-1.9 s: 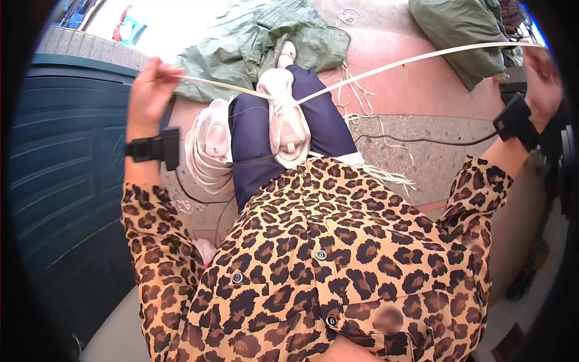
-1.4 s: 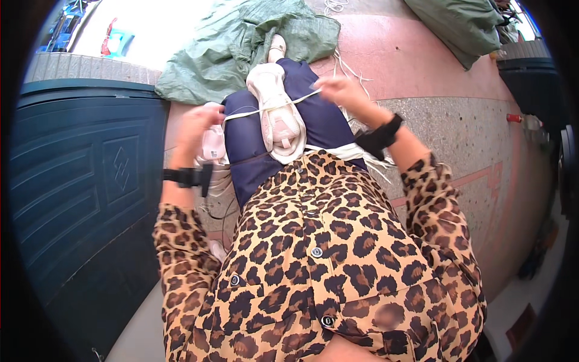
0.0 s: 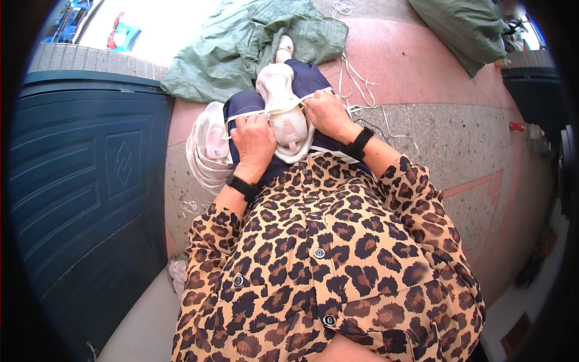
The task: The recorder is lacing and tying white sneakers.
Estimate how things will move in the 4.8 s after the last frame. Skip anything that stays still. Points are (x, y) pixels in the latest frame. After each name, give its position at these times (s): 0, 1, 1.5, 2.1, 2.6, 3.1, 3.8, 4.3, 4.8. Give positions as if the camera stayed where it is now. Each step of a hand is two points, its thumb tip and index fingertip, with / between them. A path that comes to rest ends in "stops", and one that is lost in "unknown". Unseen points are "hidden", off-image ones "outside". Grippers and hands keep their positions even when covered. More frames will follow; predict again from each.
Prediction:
left hand: (271, 125)/(267, 121) (280, 119)/(276, 117) (282, 118)/(280, 119) (278, 114)/(273, 103) (283, 131)/(285, 123) (286, 133)/(286, 124) (272, 115)/(276, 100) (161, 162)/(160, 162) (138, 147)/(139, 149)
right hand: (307, 107)/(312, 106) (297, 89)/(296, 90) (295, 107)/(297, 101) (294, 101)/(294, 95) (301, 101)/(298, 100) (291, 113)/(289, 110) (287, 110)/(282, 104) (380, 115)/(379, 111) (402, 96)/(400, 91)

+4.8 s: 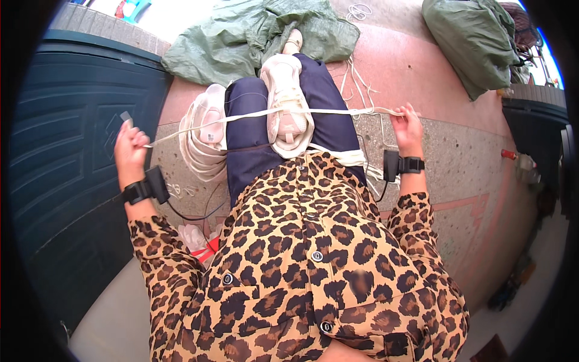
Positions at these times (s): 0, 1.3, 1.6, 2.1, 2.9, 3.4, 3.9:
left hand: (129, 121)/(130, 123) (267, 111)/(264, 110) (290, 106)/(289, 99) (288, 100)/(284, 100) (208, 87)/(213, 98) (68, 159)/(79, 166) (177, 105)/(183, 107)
right hand: (404, 108)/(403, 102) (301, 104)/(294, 97) (308, 101)/(306, 93) (309, 85)/(306, 79) (301, 103)/(298, 93) (310, 92)/(308, 86) (316, 106)/(321, 111)

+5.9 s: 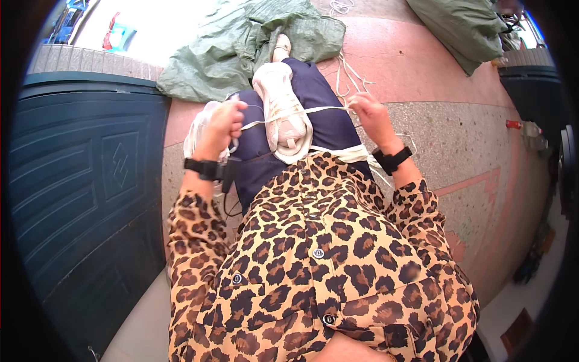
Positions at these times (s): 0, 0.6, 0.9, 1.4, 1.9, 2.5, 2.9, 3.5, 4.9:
white flat shoelace: (284, 113) (284, 110) (286, 109) (286, 112) (285, 114) (285, 111) (283, 109) (288, 108) (309, 92)
left hand: (237, 97)/(244, 108) (274, 113)/(268, 115) (272, 100)/(268, 106) (276, 108)/(271, 117) (133, 93)/(139, 88) (251, 128)/(252, 129) (263, 125)/(261, 127) (273, 128)/(273, 126) (308, 92)/(301, 90)
right hand: (353, 104)/(351, 101) (309, 101)/(312, 104) (302, 108)/(314, 112) (337, 115)/(336, 112) (354, 95)/(351, 98) (314, 111)/(313, 111) (308, 115)/(307, 114) (305, 116)/(313, 115) (326, 62)/(328, 60)

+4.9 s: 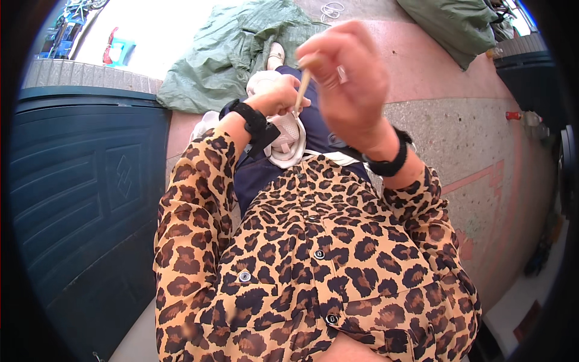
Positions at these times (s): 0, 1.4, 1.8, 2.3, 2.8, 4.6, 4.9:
white flat shoelace: (299, 98) (270, 120) (274, 114) (277, 118) (279, 118) (274, 118) (274, 116)
left hand: (301, 99)/(294, 97) (254, 122)/(248, 109) (276, 113)/(276, 101) (209, 81)/(221, 84) (246, 133)/(249, 133) (263, 142)/(262, 137) (270, 126)/(268, 125)
right hand: (305, 67)/(307, 65) (276, 132)/(278, 134) (313, 23)/(294, 38) (365, 14)/(356, 17) (310, 119)/(313, 122) (303, 126)/(299, 121) (291, 116)/(294, 115)

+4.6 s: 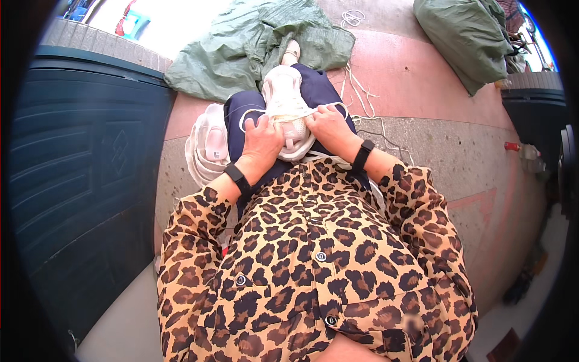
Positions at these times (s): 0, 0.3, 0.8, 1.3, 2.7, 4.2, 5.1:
white sneaker upper: (289, 113) (289, 114) (287, 114) (287, 114) (301, 103) hidden hidden
white sneaker upper: (213, 136) (213, 136) (213, 136) (197, 134) (209, 103) (302, 102) (311, 107)
white flat shoelace: hidden hidden hidden (332, 125) hidden (377, 109) (386, 118)
left hand: (275, 136)/(274, 132) (286, 122)/(284, 121) (208, 119)/(203, 116) (195, 126)/(194, 128) (226, 131)/(223, 116) (290, 147)/(303, 130) (344, 158)/(347, 162)
right hand: (316, 127)/(313, 122) (308, 116)/(310, 115) (320, 151)/(328, 150) (356, 107)/(352, 113) (318, 121)/(305, 112) (352, 115)/(347, 109) (447, 44)/(434, 39)

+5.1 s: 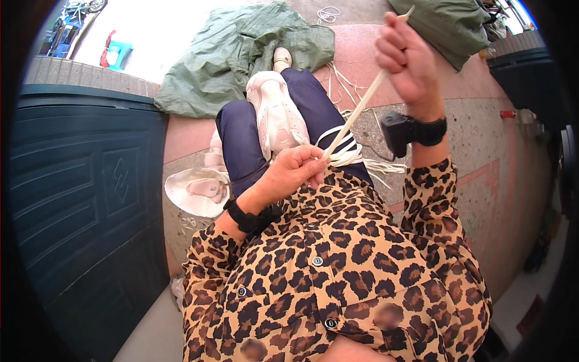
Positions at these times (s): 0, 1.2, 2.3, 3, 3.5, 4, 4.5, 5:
white sneaker upper: (279, 118) (284, 125) (287, 131) stops
white flat shoelace: (355, 113) (300, 106) (287, 114) stops
left hand: (322, 162)/(326, 165) (269, 128)/(265, 128) (282, 115)/(279, 115) (282, 117)/(276, 116) stops
right hand: (404, 22)/(389, 20) (309, 103)/(303, 105) (295, 111)/(297, 112) (292, 113)/(294, 118) (297, 114)/(298, 117) (288, 114)/(291, 121) (294, 112)/(294, 112) (297, 108)/(294, 104)

